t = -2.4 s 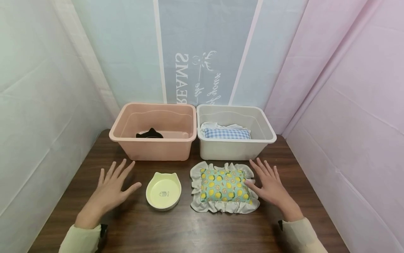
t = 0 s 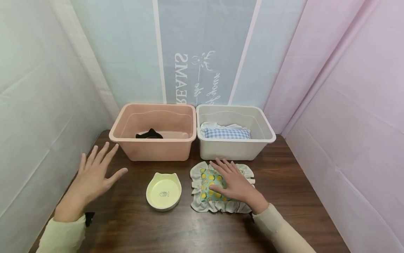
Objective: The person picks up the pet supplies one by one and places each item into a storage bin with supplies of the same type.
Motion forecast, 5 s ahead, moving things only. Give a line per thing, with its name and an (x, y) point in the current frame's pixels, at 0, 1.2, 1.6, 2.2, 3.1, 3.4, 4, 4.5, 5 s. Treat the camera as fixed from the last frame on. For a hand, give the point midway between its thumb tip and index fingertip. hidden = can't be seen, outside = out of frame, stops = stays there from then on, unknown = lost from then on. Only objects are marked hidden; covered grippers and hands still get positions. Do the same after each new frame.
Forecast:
right hand: (213, 176) (201, 177) (196, 177) (190, 179) (182, 179) (179, 178) (175, 180) stops

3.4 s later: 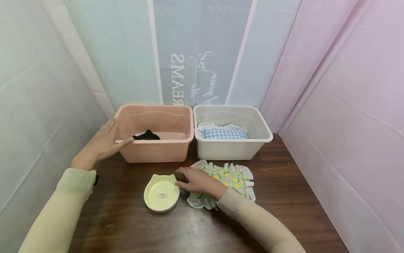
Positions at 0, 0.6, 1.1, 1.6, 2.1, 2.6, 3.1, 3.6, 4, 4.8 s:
pale yellow cat-shaped pet bowl: (162, 194) (162, 194) (162, 194) (162, 194) (163, 195) (163, 195) (167, 187) (171, 176) (174, 167) (175, 153)
right hand: (177, 179) (173, 181) (172, 180) (172, 181) (173, 181) (175, 181) (178, 171) (182, 160) (186, 152) (187, 138)

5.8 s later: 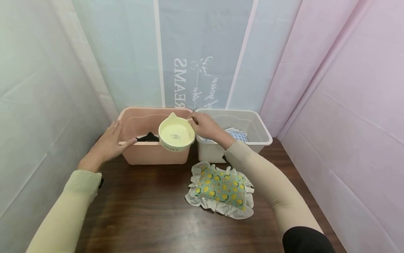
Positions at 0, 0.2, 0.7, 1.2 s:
pale yellow cat-shaped pet bowl: (177, 133) (176, 131) (174, 125) (172, 124)

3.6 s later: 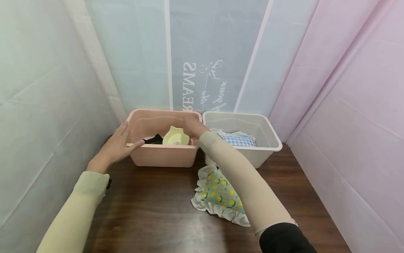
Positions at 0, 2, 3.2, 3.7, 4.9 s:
right hand: (189, 129) (189, 135) (184, 135) (182, 135) (185, 132)

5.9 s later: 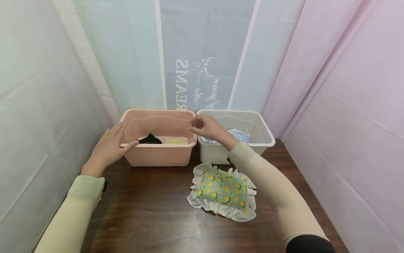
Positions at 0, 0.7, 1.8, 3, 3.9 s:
left hand: (132, 132) (142, 138) (160, 160) (185, 180) (197, 191)
right hand: (192, 127) (204, 123) (221, 123) (240, 125) (251, 125)

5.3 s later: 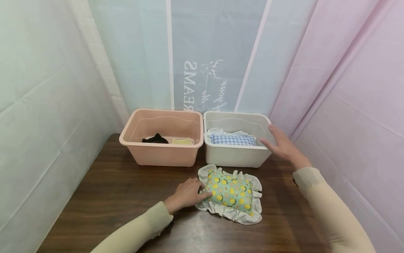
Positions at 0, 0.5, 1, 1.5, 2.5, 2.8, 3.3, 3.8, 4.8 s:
ruffled lemon-print pillow: (229, 193) (229, 194) (228, 194) (226, 193) (227, 187) (228, 186) (228, 180) (229, 172) (224, 146)
left hand: (211, 195) (210, 199) (209, 198) (209, 197) (207, 192) (207, 191) (206, 186) (207, 178) (205, 155)

